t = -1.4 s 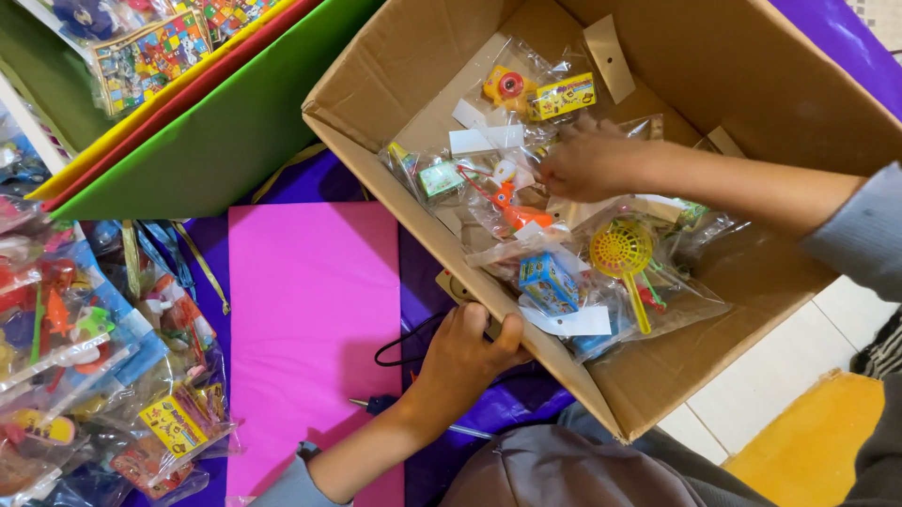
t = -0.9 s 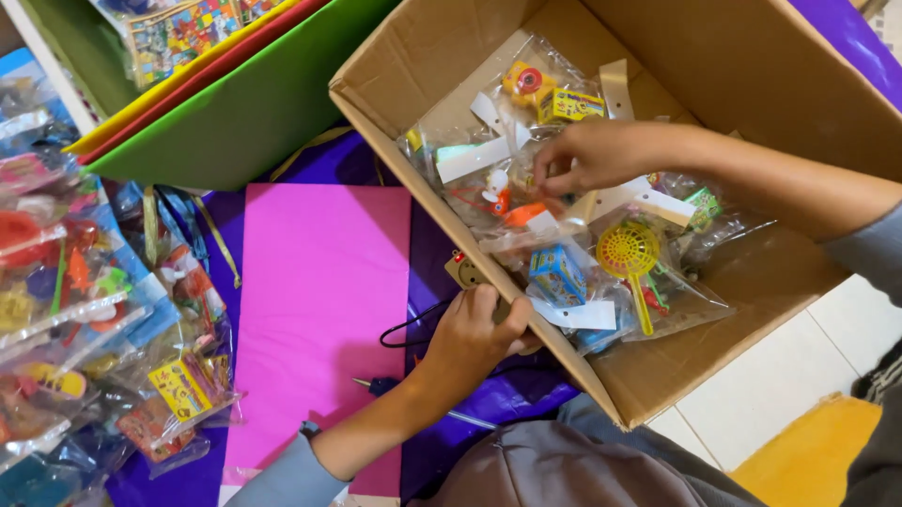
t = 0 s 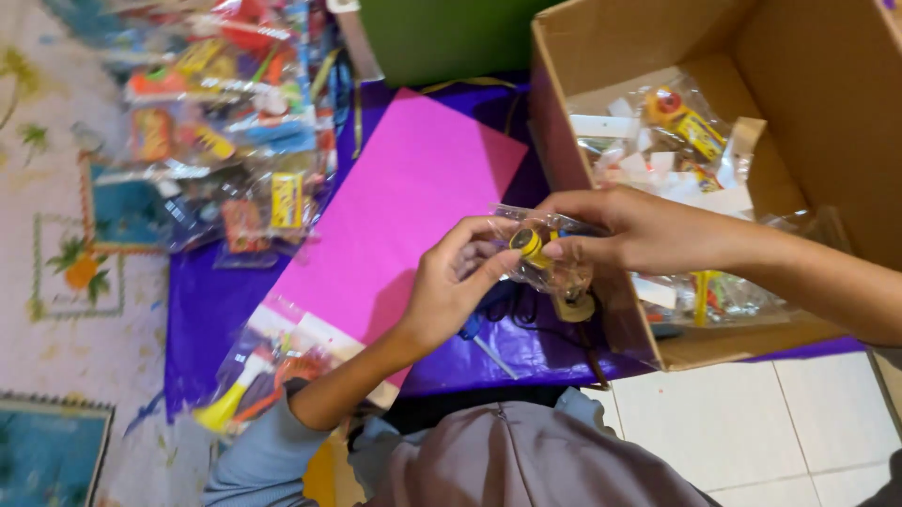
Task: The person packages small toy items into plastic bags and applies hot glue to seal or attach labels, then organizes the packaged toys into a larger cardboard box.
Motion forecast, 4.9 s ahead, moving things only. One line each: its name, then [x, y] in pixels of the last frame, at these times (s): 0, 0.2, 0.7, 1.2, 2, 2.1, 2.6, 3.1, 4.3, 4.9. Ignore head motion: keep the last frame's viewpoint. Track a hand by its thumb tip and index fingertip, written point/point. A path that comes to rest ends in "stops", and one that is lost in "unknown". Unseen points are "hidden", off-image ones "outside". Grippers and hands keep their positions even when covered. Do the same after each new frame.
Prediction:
small yellow and blue toy in clear bag: [533, 248] [480, 270] [350, 303] [283, 345] [345, 368] [340, 370] [384, 363] [410, 356] [251, 479] [249, 486]
blue hot glue gun: [486, 303] [486, 303] [486, 303] [486, 303] [486, 303] [486, 303] [486, 303] [486, 303] [442, 310] [432, 316]
bagged yellow trumpet and orange rattle toys: [262, 383] [262, 383] [262, 383] [262, 383] [262, 383] [262, 383] [262, 383] [262, 383] [289, 390] [292, 377]
left hand: [517, 258]/[513, 224] [453, 272]/[451, 246] [328, 329]/[313, 306] [251, 357]/[239, 343] [305, 362]/[316, 331] [316, 360]/[325, 333] [378, 344]/[348, 326] [395, 355]/[396, 351] [227, 427]/[243, 423] [218, 440]/[239, 440]
right hand: [549, 260]/[528, 252] [498, 281]/[489, 261] [376, 282]/[366, 279] [286, 317]/[298, 311] [368, 344]/[341, 343] [358, 352]/[329, 353] [384, 355]/[368, 330] [407, 310]/[412, 332] [482, 316]/[438, 289] [464, 326]/[429, 304]

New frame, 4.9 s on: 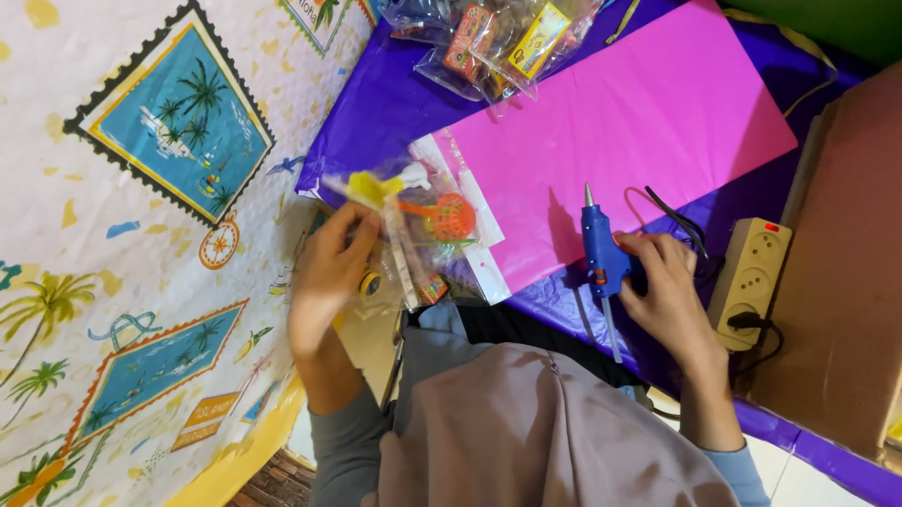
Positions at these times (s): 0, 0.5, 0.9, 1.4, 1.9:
small yellow and blue toy in clear bag: [371, 280] [363, 273] [465, 288] [599, 307] [784, 380]
blue hot glue gun: [602, 251] [586, 254] [600, 252] [621, 248] [621, 248]
bagged yellow trumpet and orange rattle toys: [416, 210] [410, 213] [389, 211] stops
left hand: [371, 222]/[382, 235] [358, 209]/[370, 222] [449, 215]/[456, 202] [601, 291]/[614, 265] [771, 346]/[788, 309]
right hand: [624, 281]/[615, 239] [606, 279]/[598, 241] [625, 281]/[615, 242] [653, 308]/[650, 267] [816, 422]/[822, 366]

